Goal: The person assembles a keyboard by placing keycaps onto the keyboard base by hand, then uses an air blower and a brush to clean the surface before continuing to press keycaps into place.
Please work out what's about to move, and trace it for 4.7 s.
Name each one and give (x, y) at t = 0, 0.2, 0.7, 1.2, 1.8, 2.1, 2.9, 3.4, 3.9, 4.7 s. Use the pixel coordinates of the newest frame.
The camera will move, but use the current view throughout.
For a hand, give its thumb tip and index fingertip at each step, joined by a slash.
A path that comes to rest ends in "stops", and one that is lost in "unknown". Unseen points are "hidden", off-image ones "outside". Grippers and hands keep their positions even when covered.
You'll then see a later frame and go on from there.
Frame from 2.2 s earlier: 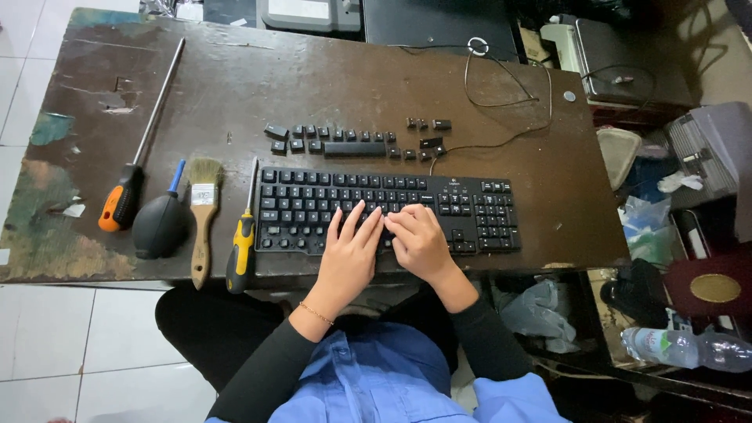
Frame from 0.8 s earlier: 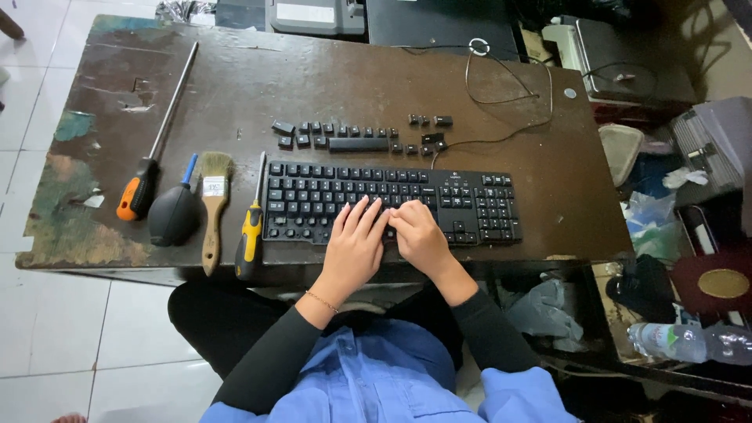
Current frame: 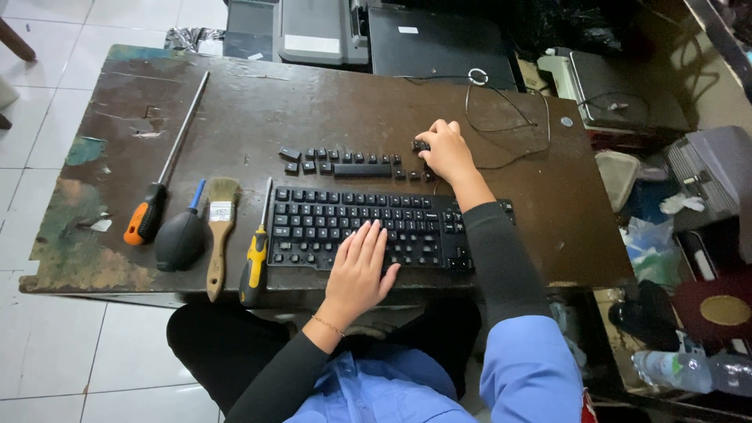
small black keycap: (418, 146) (415, 145) (402, 184) hidden hidden hidden hidden hidden hidden hidden
left hand: (397, 265)/(386, 232) (398, 264)/(386, 231) (400, 263)/(386, 231) (402, 271)/(391, 239) (406, 280)/(416, 250) (404, 281)/(414, 246) (390, 273)/(401, 245) (384, 271)/(399, 244) (385, 269)/(400, 243) (389, 275)/(408, 252)
right hand: (422, 156)/(421, 142) (419, 152)/(416, 141) (405, 191)/(398, 179) (413, 247)/(411, 248) (416, 256)/(412, 259) (427, 259)/(416, 261) (439, 230)/(422, 226) (436, 155)/(428, 148) (420, 158)/(417, 147) (419, 248)/(415, 247)

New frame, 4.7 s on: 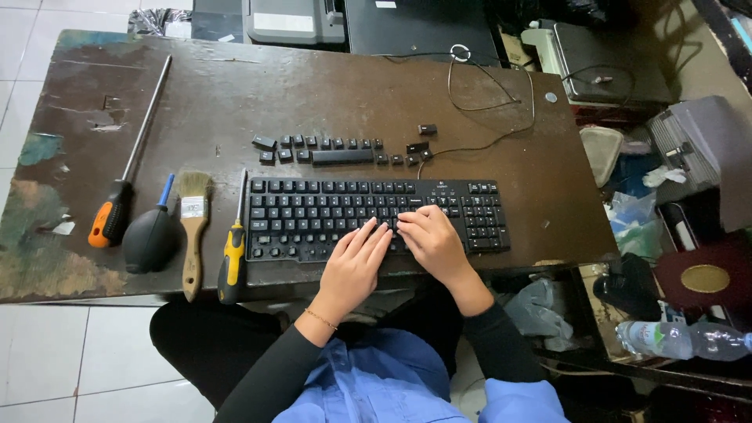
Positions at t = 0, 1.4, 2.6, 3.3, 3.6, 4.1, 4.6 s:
wide black keycap: (427, 129) (427, 129) (427, 128) (448, 154) (408, 256) (393, 271) (419, 225)
left hand: (373, 257)/(391, 233) (373, 256)/(393, 233) (375, 256)/(391, 232) (376, 256)/(392, 235) (407, 278)/(404, 248) (394, 276)/(397, 264) (381, 275)/(385, 254)
right hand: (402, 229)/(398, 228) (405, 230)/(396, 225) (440, 133)/(427, 122) (454, 162)/(458, 160) (420, 259)/(420, 261) (399, 285)/(398, 274) (428, 232)/(423, 225)

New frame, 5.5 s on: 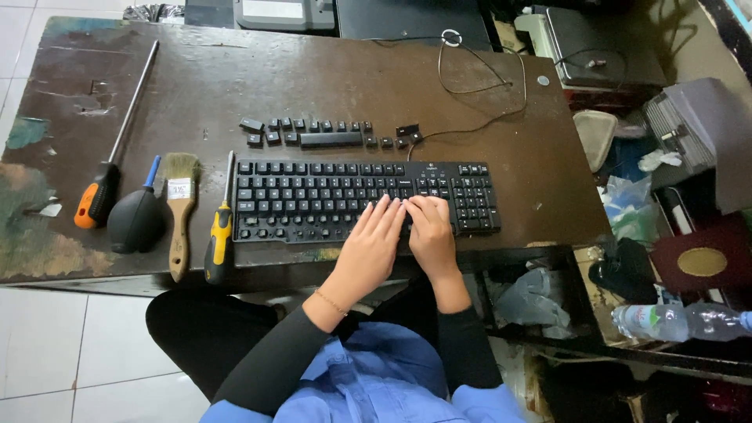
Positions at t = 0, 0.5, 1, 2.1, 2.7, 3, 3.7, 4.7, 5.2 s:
black air blower with blue nozzle: (137, 219) (137, 219) (137, 219) (137, 219) (141, 215) (186, 228) (361, 189) (265, 156) (290, 170)
left hand: (395, 240)/(404, 209) (406, 232)/(405, 205) (400, 223)/(398, 216) (381, 238)/(383, 218) (154, 233)/(110, 211) (207, 255)/(162, 231) (295, 324)/(275, 286) (239, 327)/(209, 305) (235, 324)/(208, 300)
right hand: (416, 211)/(404, 203) (417, 204)/(404, 201) (417, 204)/(401, 201) (416, 209)/(402, 207) (421, 216)/(403, 212) (381, 239)/(377, 221) (365, 184)/(396, 156) (242, 155)/(265, 127) (273, 165)/(302, 136)

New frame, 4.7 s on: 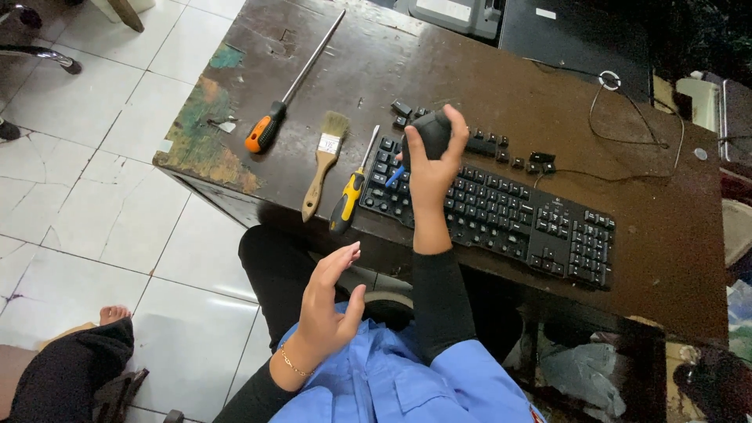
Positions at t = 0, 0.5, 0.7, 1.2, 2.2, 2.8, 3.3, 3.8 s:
black air blower with blue nozzle: (428, 139) (447, 160) (469, 169) (470, 180) (454, 200) (489, 207) (498, 219) (469, 196)
left hand: (362, 286)/(352, 256) (356, 281)/(348, 251) (362, 280)/(354, 250) (364, 280)/(356, 250) (373, 278)/(368, 246) (378, 270)/(375, 239) (396, 255)/(398, 227) (388, 250)/(390, 223)
right hand: (408, 132)/(444, 113) (433, 149)/(477, 132) (449, 157)/(496, 147) (458, 170)/(497, 161) (440, 190)/(473, 182) (486, 195)/(502, 195) (496, 203)/(525, 204) (467, 182)/(498, 180)

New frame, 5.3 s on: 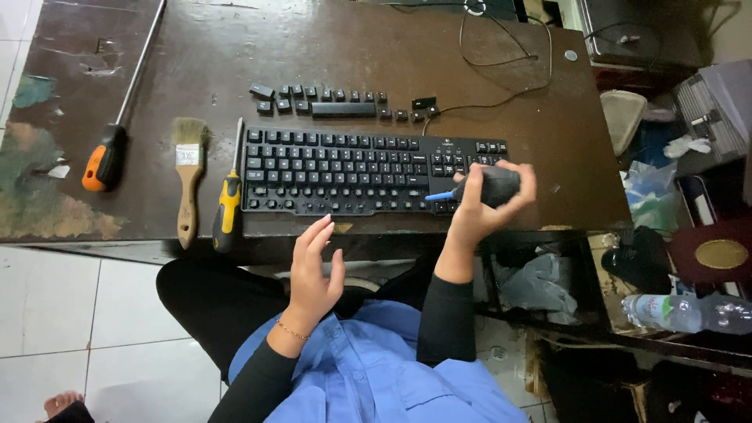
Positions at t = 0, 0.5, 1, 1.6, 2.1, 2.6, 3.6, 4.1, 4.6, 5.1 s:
black air blower with blue nozzle: (490, 187) (467, 185) (473, 191) (475, 191) (465, 223) (443, 243) (430, 229) (410, 231) (390, 234) (359, 238)
left hand: (338, 249)/(332, 224) (339, 251)/(333, 225) (339, 252)/(333, 227) (340, 253)/(334, 227) (384, 267)/(387, 244) (451, 236)/(451, 231) (445, 225)/(437, 226) (419, 222)/(416, 226) (399, 224)/(394, 231) (363, 226)/(364, 229)
right hand: (475, 166)/(530, 168) (448, 165)/(503, 164) (452, 176)/(505, 174) (456, 174)/(499, 173) (450, 218)/(491, 216) (437, 264)/(461, 257) (430, 231)/(441, 242) (401, 232)/(417, 239) (384, 239)/(395, 246) (350, 242)/(362, 249)

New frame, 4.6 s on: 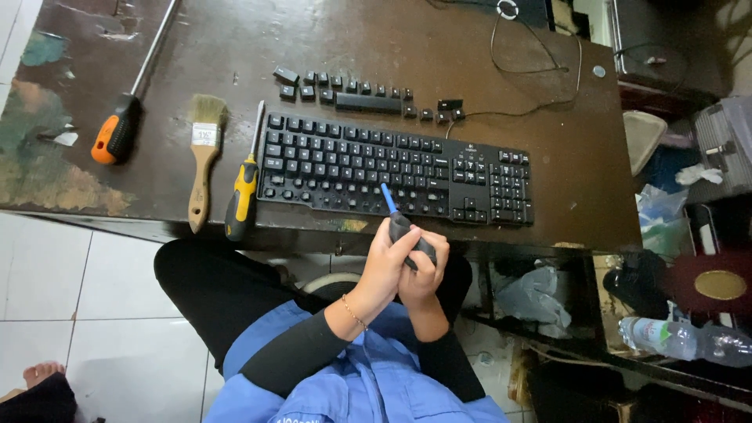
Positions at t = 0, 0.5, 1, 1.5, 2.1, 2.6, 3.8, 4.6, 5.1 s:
black air blower with blue nozzle: (409, 240) (381, 239) (344, 236) (190, 143) (180, 156) stops
wooden paintbrush: (203, 154) (203, 154) (203, 154) (203, 154) (206, 167) (282, 195) (514, 227) (471, 205) (312, 228)
yellow and black screwdriver: (244, 188) (244, 188) (244, 188) (244, 188) (244, 188) (244, 188) (260, 206) (268, 203) (268, 203)
left hand: (416, 230)/(410, 235) (380, 228)/(379, 231) (340, 236)/(339, 223) (206, 164)/(154, 130) (220, 224)/(206, 205) (292, 273)/(294, 269) (259, 251)/(269, 233) (237, 259)/(221, 235) (235, 264)/(212, 241)
right hand: (400, 243)/(413, 253) (368, 244)/(380, 253) (328, 267)/(348, 270) (367, 255)/(359, 247) (381, 251)/(372, 247) (336, 252)/(346, 235) (515, 214)/(513, 218) (475, 192)/(467, 199) (303, 230)/(311, 230)

